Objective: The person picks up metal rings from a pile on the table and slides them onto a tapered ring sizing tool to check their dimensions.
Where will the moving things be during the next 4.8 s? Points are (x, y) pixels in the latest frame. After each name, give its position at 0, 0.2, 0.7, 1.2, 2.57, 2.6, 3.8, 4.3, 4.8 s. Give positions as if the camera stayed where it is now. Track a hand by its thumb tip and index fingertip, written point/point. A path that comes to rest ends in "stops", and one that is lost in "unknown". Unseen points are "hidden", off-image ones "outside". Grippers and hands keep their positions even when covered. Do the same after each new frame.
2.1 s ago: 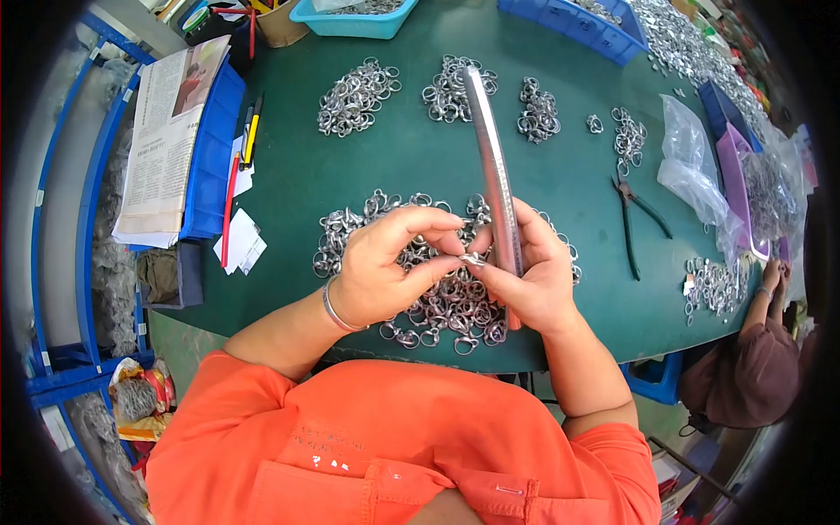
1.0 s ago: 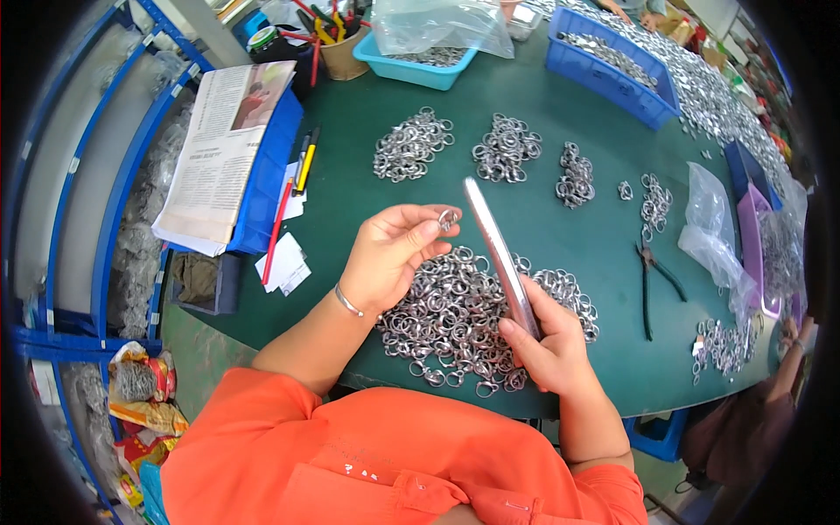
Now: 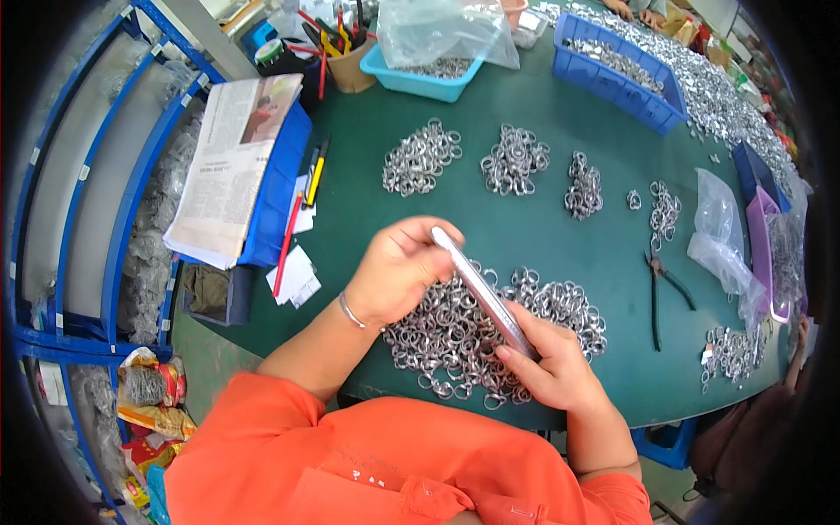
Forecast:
tapered metal ring sizing stick: (487, 297) (511, 282) (539, 268) (543, 270) (553, 263) (552, 261) (568, 257) (558, 259) (568, 260)
silver metal ring: (446, 252) (393, 151) hidden hidden hidden hidden hidden hidden hidden
silver metal ring: hidden hidden hidden (505, 300) (515, 328) (513, 322) stops
left hand: (448, 252)/(457, 239) (391, 144)/(393, 141) (464, 241)/(462, 230) (501, 296)/(506, 290) (496, 324)/(505, 315) (495, 322)/(503, 313) (504, 316)/(507, 317) (506, 314)/(513, 298) (499, 304)/(508, 301)
right hand: (504, 353)/(506, 302) (512, 347)/(516, 299) (530, 314)/(534, 274) (520, 328)/(538, 274) (520, 336)/(542, 274) (520, 336)/(542, 274) (523, 328)/(553, 271) (515, 331)/(544, 273) (524, 328)/(551, 268)

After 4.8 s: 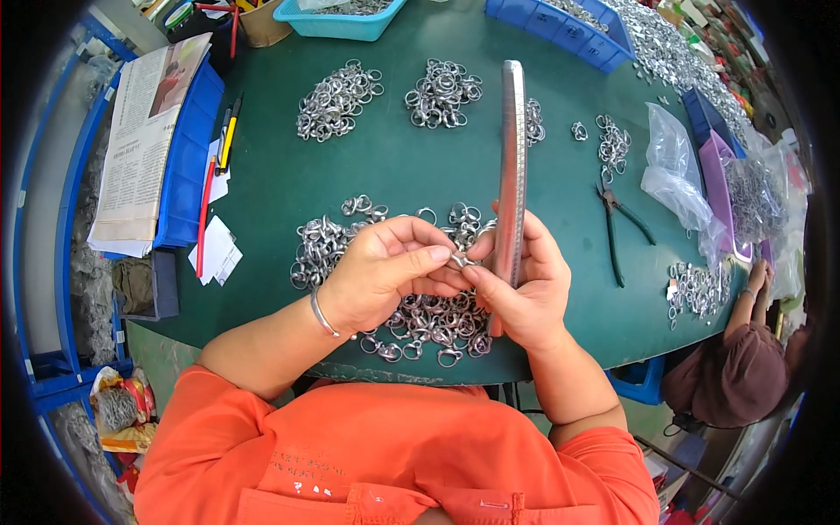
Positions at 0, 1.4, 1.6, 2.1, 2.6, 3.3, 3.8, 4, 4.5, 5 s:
tapered metal ring sizing stick: (513, 190) (428, 228) (430, 229) (418, 239) (459, 230) (469, 219) (490, 204) (484, 209) (484, 202) (489, 199)
silver metal ring: (458, 260) (367, 159) (391, 181) (403, 224) (307, 101) hidden hidden hidden hidden hidden
silver metal ring: hidden hidden hidden hidden hidden (370, 209) (451, 266) (450, 266) (453, 267) (446, 261)
left hand: (438, 248)/(449, 244) (344, 159)/(351, 153) (375, 178)/(371, 153) (401, 248)/(407, 212) (310, 108)/(300, 93) (366, 214)/(365, 199) (436, 267)/(438, 252) (437, 272)/(435, 256) (438, 274)/(437, 263) (426, 237)/(440, 247)
right hand: (471, 273)/(495, 202) (460, 291)/(460, 233) (459, 293)/(457, 236) (455, 306)/(443, 247) (472, 276)/(461, 221) (475, 272)/(472, 217) (462, 281)/(479, 201) (463, 277)/(476, 204) (464, 273)/(480, 199) (464, 276)/(484, 201)

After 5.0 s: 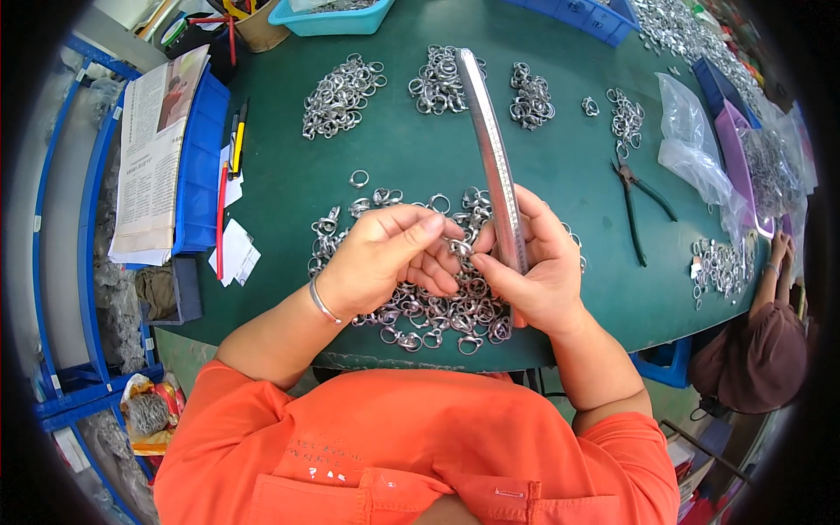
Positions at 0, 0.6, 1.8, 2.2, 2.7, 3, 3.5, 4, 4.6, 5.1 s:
tapered metal ring sizing stick: (499, 181) (481, 195) (462, 210) (478, 196) (487, 189) (486, 183) (495, 181) (475, 197) (492, 195) (465, 174)
silver metal ring: (459, 247) (393, 168) (292, 121) (306, 101) hidden hidden hidden hidden hidden hidden
silver metal ring: (358, 179) (358, 179) (358, 179) (358, 179) (416, 204) (460, 254) (459, 257) (459, 257) (460, 249) (442, 222)
left hand: (437, 224)/(453, 233) (374, 171)/(386, 161) (281, 109)/(286, 109) (302, 101)/(300, 97) (414, 203)/(411, 204) (452, 242)/(451, 251) (436, 224)/(450, 243) (443, 236)/(453, 233) (442, 226)/(458, 231) (432, 213)/(436, 211)
right hand: (478, 261)/(494, 183) (486, 262)/(486, 201) (472, 274)/(467, 216) (482, 254)/(483, 200) (483, 261)/(486, 197) (470, 265)/(482, 191) (473, 266)/(491, 192) (471, 269)/(484, 207) (470, 268)/(480, 211) (459, 246)/(464, 180)

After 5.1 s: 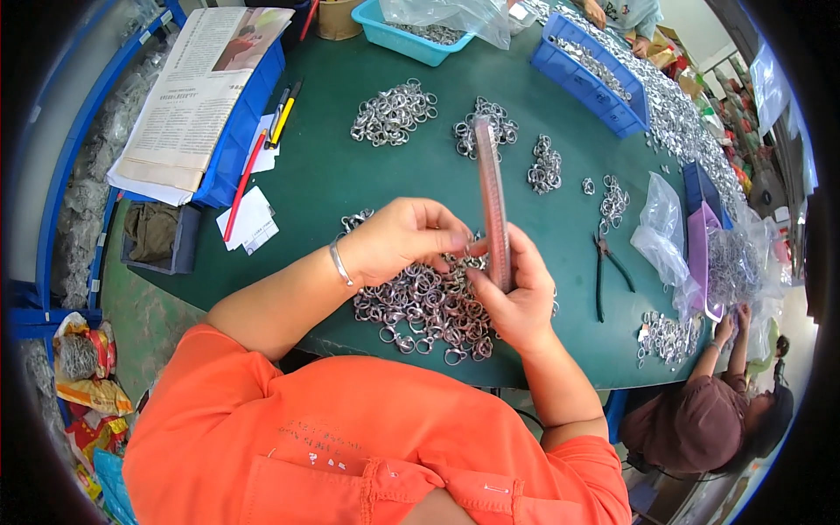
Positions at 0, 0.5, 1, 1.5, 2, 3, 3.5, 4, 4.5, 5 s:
tapered metal ring sizing stick: (495, 217) (481, 229) (458, 232) (449, 239) (453, 234) (442, 248) (439, 241) (414, 266) (480, 228) (535, 201)
silver metal ring: (470, 249) (412, 156) (412, 154) (452, 230) (457, 222) (447, 241) (445, 237) (544, 167) hidden hidden
left hand: (462, 240)/(463, 239) (399, 153)/(411, 147) (401, 164)/(398, 133) (437, 247)/(448, 207) (446, 227)/(452, 216) (435, 268)/(450, 236) (435, 260)/(449, 231) (533, 163)/(530, 158) (555, 154)/(551, 151) (526, 170)/(526, 163)
right hand: (473, 272)/(493, 221) (474, 285)/(483, 238) (468, 292)/(476, 243) (465, 301)/(461, 249) (466, 299)/(462, 247) (461, 308)/(452, 258) (462, 299)/(461, 245) (440, 322)/(439, 262) (476, 296)/(497, 242) (497, 262)/(516, 219)

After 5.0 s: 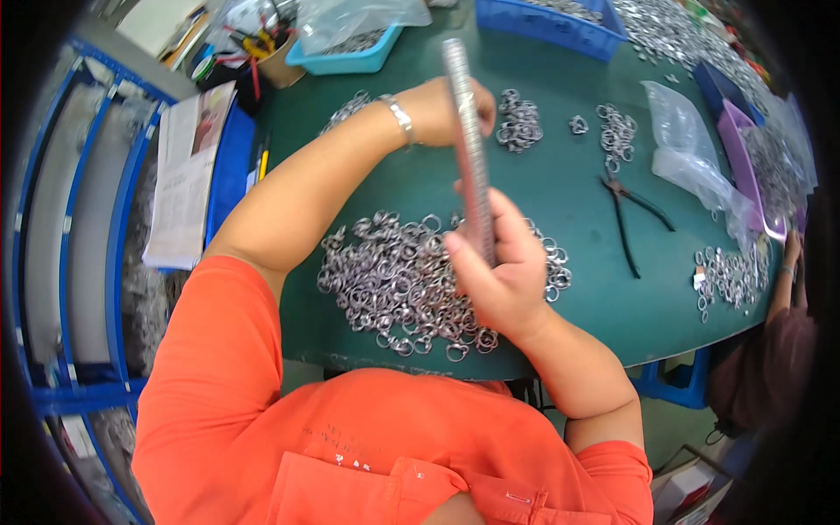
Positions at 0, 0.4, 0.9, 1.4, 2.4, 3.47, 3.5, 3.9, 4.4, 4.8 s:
tapered metal ring sizing stick: (474, 164) (468, 191) (469, 196) (493, 185) (486, 191) (472, 195) (470, 196) (415, 226) (406, 228) (406, 221)
silver metal ring: hidden hidden (419, 227) (443, 240) (437, 243) (363, 186) (362, 183) (355, 168) (397, 219) (362, 183)
left hand: (485, 135)/(486, 127) (399, 232)/(396, 214) (409, 223)/(408, 215) (425, 246)/(440, 228) (426, 245)/(428, 235) (368, 197)/(369, 180) (362, 190)/(364, 170) (338, 171)/(348, 162) (386, 226)/(397, 191) (371, 194)/(378, 175)
right hand: (449, 244)/(462, 192) (444, 252)/(453, 203) (444, 256)/(454, 206) (448, 250)/(473, 192) (446, 254)/(467, 191) (447, 244)/(459, 199) (448, 245)/(459, 202) (433, 282)/(433, 235) (430, 280)/(427, 230) (425, 277)/(418, 237)

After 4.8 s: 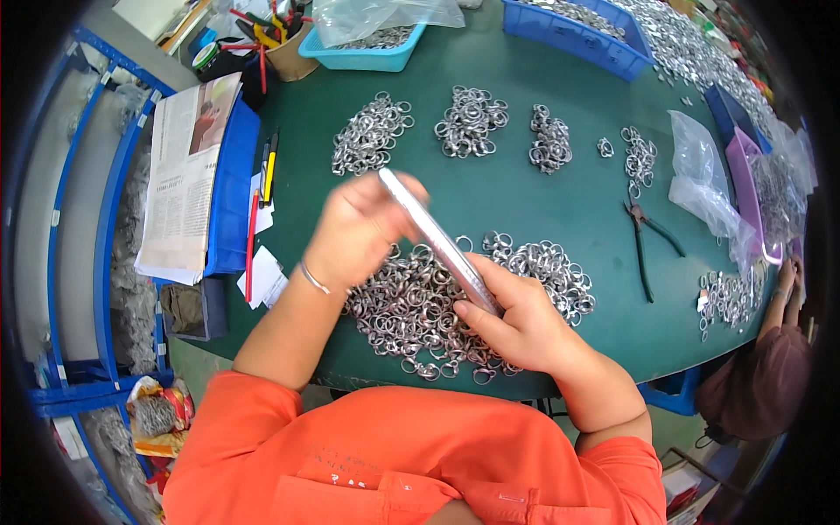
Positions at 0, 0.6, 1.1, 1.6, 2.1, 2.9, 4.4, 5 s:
tapered metal ring sizing stick: (444, 245) (560, 202) (543, 209) (499, 233) (523, 216) (556, 214) (526, 216) (537, 215)
silver metal ring: (463, 244) (463, 244) (468, 233) (469, 264) (485, 272) (480, 272) stops
left hand: (408, 215)/(416, 193) (453, 114)/(454, 109) (465, 229)/(467, 220) (454, 265)/(460, 264) (468, 277)/(471, 271) (468, 284)/(478, 272) (456, 269)/(459, 256) (465, 285)/(460, 265)
right hand: (463, 307)/(455, 263) (528, 240)/(537, 197) (513, 248)/(522, 207) (472, 284)/(482, 236) (485, 281)/(502, 227) (499, 274)/(524, 221) (483, 276)/(503, 225) (486, 279)/(506, 227)

